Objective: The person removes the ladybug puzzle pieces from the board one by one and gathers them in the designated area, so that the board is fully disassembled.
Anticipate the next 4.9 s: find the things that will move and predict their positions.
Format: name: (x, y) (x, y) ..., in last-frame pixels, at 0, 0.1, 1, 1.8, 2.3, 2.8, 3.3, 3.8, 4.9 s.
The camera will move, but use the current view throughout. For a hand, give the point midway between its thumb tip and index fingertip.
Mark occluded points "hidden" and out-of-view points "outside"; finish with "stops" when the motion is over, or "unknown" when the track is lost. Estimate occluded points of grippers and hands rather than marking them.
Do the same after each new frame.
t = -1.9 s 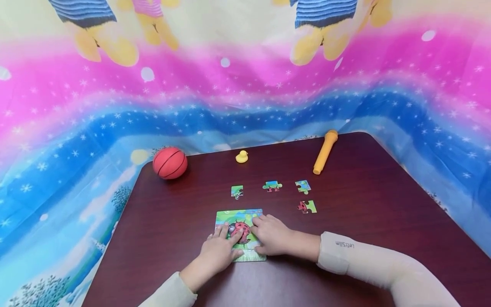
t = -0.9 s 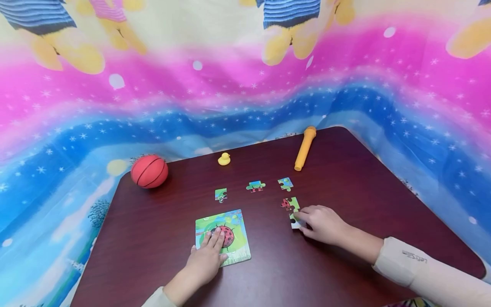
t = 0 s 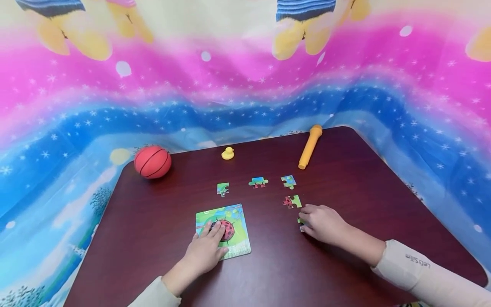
red black-spotted puzzle piece: (224, 231) (224, 231) (224, 231) (224, 232) (221, 228) (250, 211) (255, 205) stops
left hand: (228, 239) (228, 239) (214, 238) (215, 238) (216, 238) (215, 238) (213, 240) (210, 245) (204, 246)
right hand: (303, 223) (295, 219) (230, 230) (228, 225) (221, 221) (248, 202) (254, 197) (255, 200) (220, 252)

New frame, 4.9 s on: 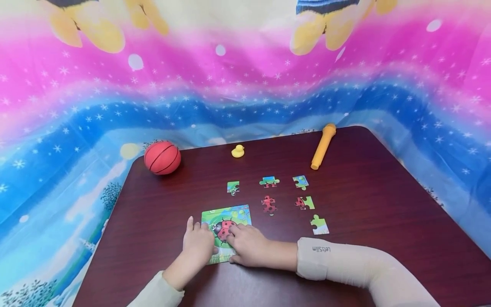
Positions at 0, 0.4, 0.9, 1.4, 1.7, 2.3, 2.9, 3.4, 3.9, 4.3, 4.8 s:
ladybug puzzle board: (228, 235) (227, 235) (229, 235) (228, 236) (228, 235) (228, 234) (219, 241) stops
green and white edge puzzle piece with two tabs: (228, 250) (226, 249) (229, 241) (266, 224) (270, 225) stops
green edge puzzle piece with ladybug head: hidden hidden hidden (214, 234) (214, 234) (214, 234) (205, 238) stops
left hand: (215, 246) (214, 246) (215, 243) (215, 245) (215, 245) (215, 244) (204, 248) (201, 246) stops
right hand: (231, 253) (231, 251) (235, 236) (269, 221) (274, 223) (250, 229) (210, 237) (205, 244) (209, 246) stops

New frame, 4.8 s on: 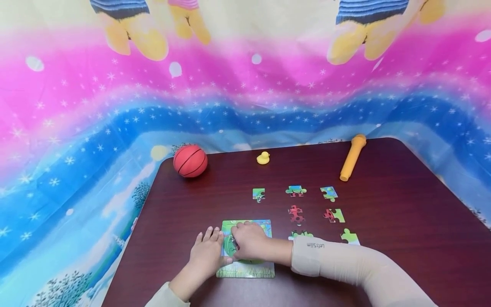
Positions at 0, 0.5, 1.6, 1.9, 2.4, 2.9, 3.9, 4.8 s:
ladybug puzzle board: (246, 248) (246, 248) (226, 254) (227, 254) (226, 254) stops
green edge puzzle piece with ladybug head: (230, 245) (231, 242) (255, 209) (254, 211) (254, 215) stops
pale grass-patterned corner puzzle piece: (229, 268) (229, 268) (229, 268) (229, 268) (229, 268) (229, 268) (209, 266) (257, 236)
left hand: (230, 248) (229, 249) (209, 255) (208, 255) (208, 256) (208, 257) (205, 261) (202, 266)
right hand: (236, 250) (234, 243) (258, 204) (259, 207) (227, 241) (213, 276) (211, 268) (256, 228)

